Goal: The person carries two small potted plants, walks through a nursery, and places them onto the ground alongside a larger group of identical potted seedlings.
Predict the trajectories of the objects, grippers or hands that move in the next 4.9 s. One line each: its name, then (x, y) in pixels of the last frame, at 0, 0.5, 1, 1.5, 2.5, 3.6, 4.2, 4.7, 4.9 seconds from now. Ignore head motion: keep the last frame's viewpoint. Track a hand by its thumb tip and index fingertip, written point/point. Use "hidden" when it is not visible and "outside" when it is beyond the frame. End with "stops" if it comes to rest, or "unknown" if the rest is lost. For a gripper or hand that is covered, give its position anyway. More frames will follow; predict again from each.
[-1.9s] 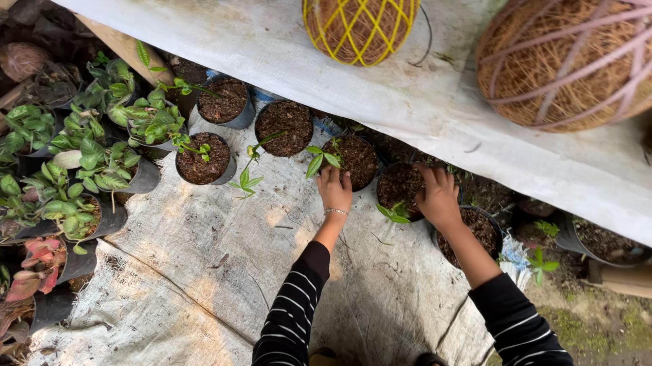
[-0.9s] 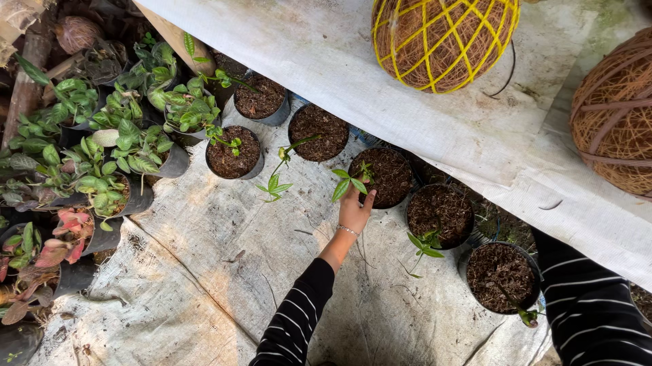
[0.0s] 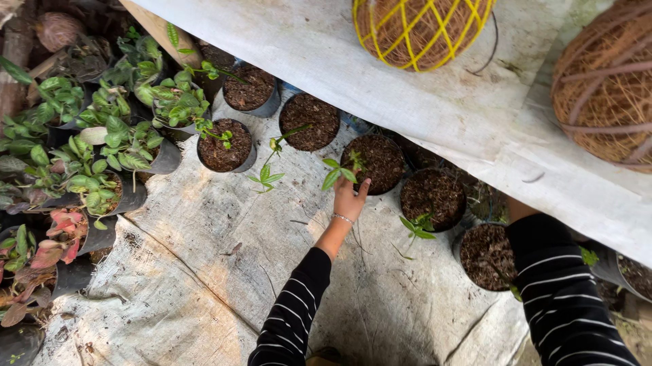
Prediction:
small black pot with seedling: (489, 256) (489, 256) (489, 256) (500, 253) (511, 254) (512, 254) (503, 248) stops
left hand: (369, 181)/(359, 169) (360, 202)/(352, 188) (425, 269)/(426, 261) (458, 266)/(457, 240) (506, 273)/(496, 258) (496, 272)/(482, 256) (412, 235)/(403, 227) (388, 239)/(385, 230) (386, 238)/(380, 228)
right hand: (424, 142)/(426, 140) (484, 303)/(475, 298) (533, 277)/(535, 275) (521, 277)/(522, 265) (511, 278)/(506, 273) (512, 278)/(507, 273) (509, 277)/(506, 274) (460, 290)/(459, 282) (432, 279)/(428, 269)

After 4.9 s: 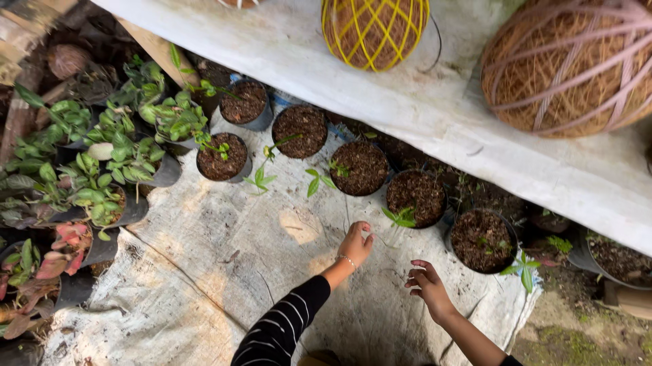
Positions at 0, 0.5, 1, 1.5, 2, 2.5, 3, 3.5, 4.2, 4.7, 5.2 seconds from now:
left hand: (373, 236)/(367, 228) (382, 252)/(373, 240) outside/(483, 330) outside unknown
right hand: (417, 272)/(413, 263) (426, 277)/(421, 265) outside/(565, 357) outside unknown

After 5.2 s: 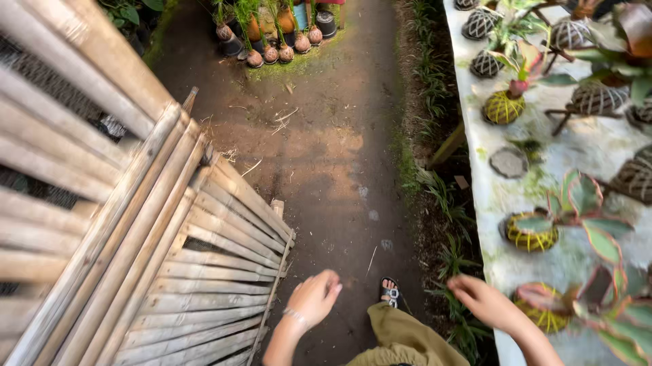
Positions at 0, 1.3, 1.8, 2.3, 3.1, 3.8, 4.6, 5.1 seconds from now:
left hand: (338, 288)/(333, 284) (241, 25)/(223, 18) outside outside outside outside outside outside
right hand: (453, 287)/(449, 279) (255, 17)/(251, 9) outside outside outside outside outside outside

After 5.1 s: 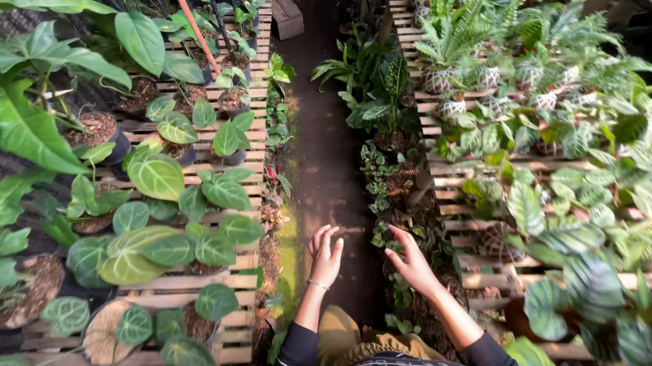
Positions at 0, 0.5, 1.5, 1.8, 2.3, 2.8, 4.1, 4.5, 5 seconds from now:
left hand: (340, 242)/(336, 230) (307, 143)/(304, 135) outside outside outside outside outside outside outside
right hand: (387, 252)/(390, 226) (344, 127)/(347, 109) outside outside outside outside outside outside outside

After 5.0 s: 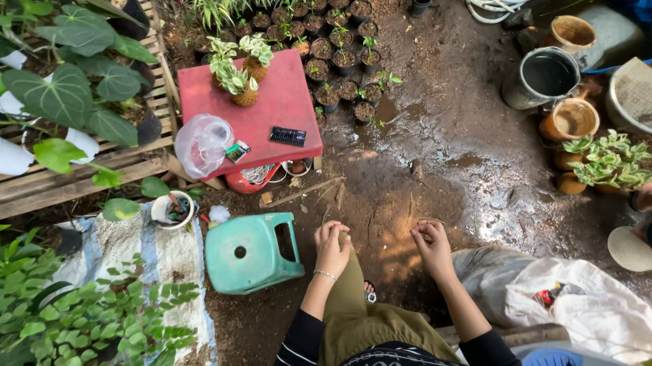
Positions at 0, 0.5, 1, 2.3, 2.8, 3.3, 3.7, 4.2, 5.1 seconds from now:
left hand: (348, 239)/(345, 230) (338, 145)/(335, 137) (362, 101)/(361, 92) (358, 113)/(361, 108) (359, 116)/(361, 109) (366, 122)/(364, 115) stops
right hand: (414, 231)/(416, 231) (399, 135)/(400, 135) (415, 93)/(417, 95) (375, 116)/(371, 110) (368, 112)/(367, 109) (367, 110)/(369, 107) (369, 112)/(371, 108) (370, 113)/(370, 110) (374, 115)/(375, 109)

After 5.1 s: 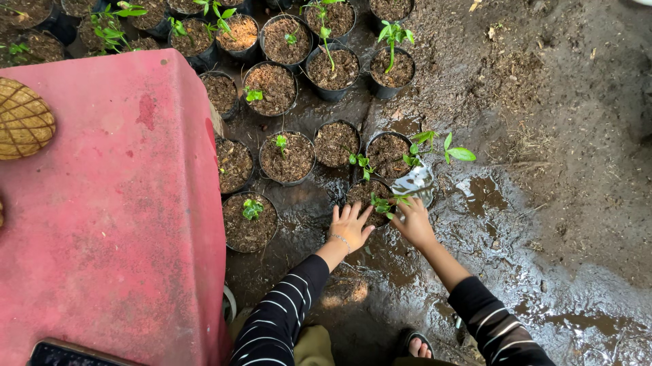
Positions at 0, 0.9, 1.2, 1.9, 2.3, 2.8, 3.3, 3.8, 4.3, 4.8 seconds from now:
left hand: (372, 226)/(370, 204) (371, 227)/(359, 201) (373, 226)/(358, 199) (347, 203)/(337, 189) (351, 200)/(344, 186) (376, 182)/(381, 170) (389, 169)/(385, 153) (393, 177)/(392, 162) (372, 183)/(364, 190) (340, 223)/(330, 220)
right hand: (389, 216)/(392, 201) (378, 223)/(378, 213) (379, 223)/(377, 213) (379, 173)/(395, 146) (387, 174)/(398, 153) (391, 176)/(402, 162) (393, 182)/(399, 166) (397, 176)/(402, 156) (424, 167)/(428, 159) (416, 149)/(413, 149)

